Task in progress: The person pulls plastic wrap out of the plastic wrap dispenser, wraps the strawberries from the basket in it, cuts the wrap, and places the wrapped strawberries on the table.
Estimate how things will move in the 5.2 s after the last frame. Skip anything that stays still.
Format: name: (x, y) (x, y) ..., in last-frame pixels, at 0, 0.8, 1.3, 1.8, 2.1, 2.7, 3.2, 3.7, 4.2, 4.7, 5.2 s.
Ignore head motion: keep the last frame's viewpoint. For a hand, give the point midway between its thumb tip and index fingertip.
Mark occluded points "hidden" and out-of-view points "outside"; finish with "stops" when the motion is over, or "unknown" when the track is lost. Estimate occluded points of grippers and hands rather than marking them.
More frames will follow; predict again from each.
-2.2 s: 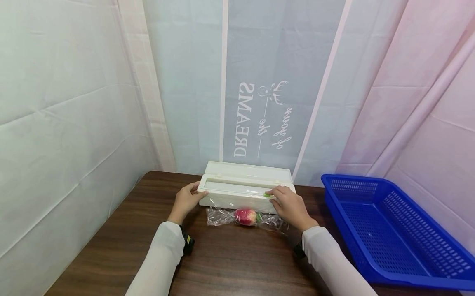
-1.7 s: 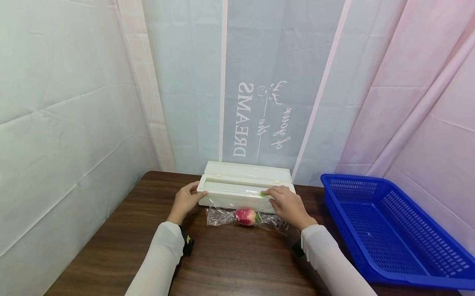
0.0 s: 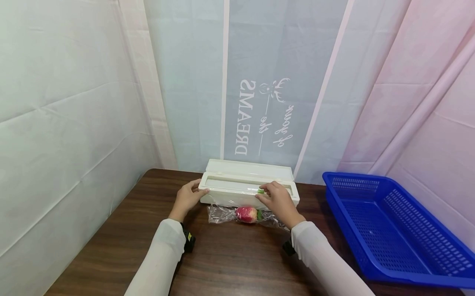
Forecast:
green sliding cutter tab: (261, 191) (260, 191) (257, 191) (255, 192) (254, 192) (252, 192) (249, 191) stops
right hand: (261, 194) (260, 195) (259, 196) (258, 195) (258, 195) (257, 195) (256, 194) (254, 195) (256, 186) (248, 193) (248, 194)

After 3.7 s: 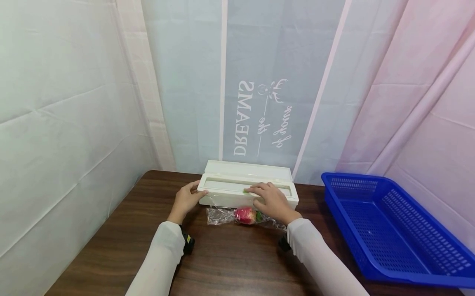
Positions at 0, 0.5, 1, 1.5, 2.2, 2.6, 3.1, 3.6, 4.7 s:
green sliding cutter tab: (246, 192) (246, 191) (246, 192) (246, 192) (243, 192) (239, 190) (236, 190) stops
right hand: (253, 195) (255, 187) (247, 194) (247, 194) (244, 195) (243, 194) (241, 194) (240, 193) (234, 193)

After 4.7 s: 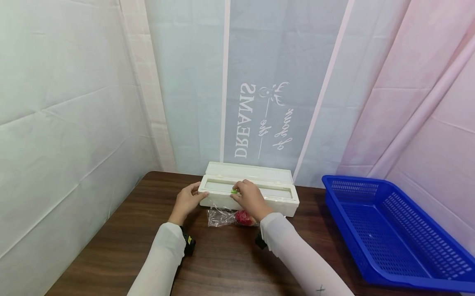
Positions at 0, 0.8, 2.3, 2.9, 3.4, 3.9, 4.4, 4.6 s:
green sliding cutter tab: (234, 192) (229, 191) (222, 189) (221, 190) (220, 190) (216, 190) (213, 191) (212, 191)
right hand: (235, 195) (232, 194) (228, 190) (222, 192) (221, 193) stops

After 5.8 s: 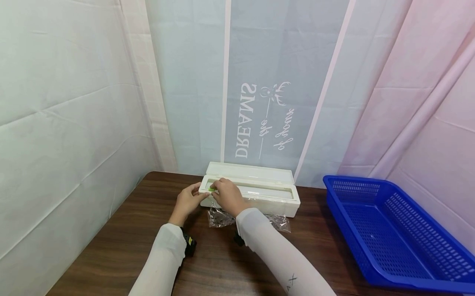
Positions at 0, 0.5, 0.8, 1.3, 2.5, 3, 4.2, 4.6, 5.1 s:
red strawberry in clear plastic wrap: (242, 219) (242, 219) (242, 219) (242, 219) (242, 219) (242, 219) (247, 217) (247, 220) (248, 226)
left hand: (207, 189) (206, 189) (206, 189) (206, 189) (213, 184) (233, 201) (246, 221) (245, 223) (244, 227)
right hand: (214, 192) (213, 192) (212, 192) (210, 191) (249, 179) (260, 191) (252, 221) (253, 224) (254, 227)

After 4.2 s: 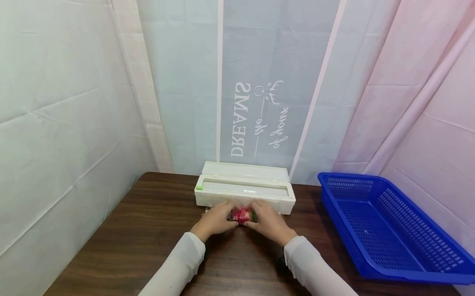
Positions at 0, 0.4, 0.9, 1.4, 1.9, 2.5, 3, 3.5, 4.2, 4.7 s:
red strawberry in clear plastic wrap: (243, 215) (243, 219) (244, 224) (243, 227) (245, 227) (246, 228) (245, 227) (245, 224) (245, 221) (245, 220)

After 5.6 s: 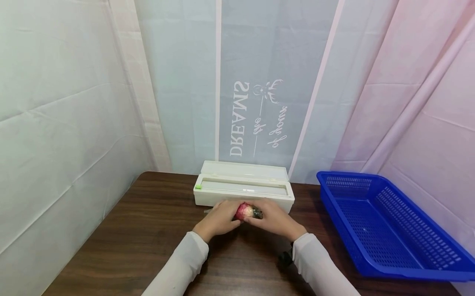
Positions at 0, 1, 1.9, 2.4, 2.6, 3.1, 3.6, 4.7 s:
red strawberry in clear plastic wrap: (245, 212) (246, 206) (246, 195) (248, 192) (248, 192) stops
left hand: (248, 214) (246, 208) (244, 198) (247, 195) (249, 195) (251, 198) (254, 199) (249, 199)
right hand: (246, 213) (256, 205) (261, 195) (263, 199) (262, 204) (251, 210) (250, 214) (255, 196)

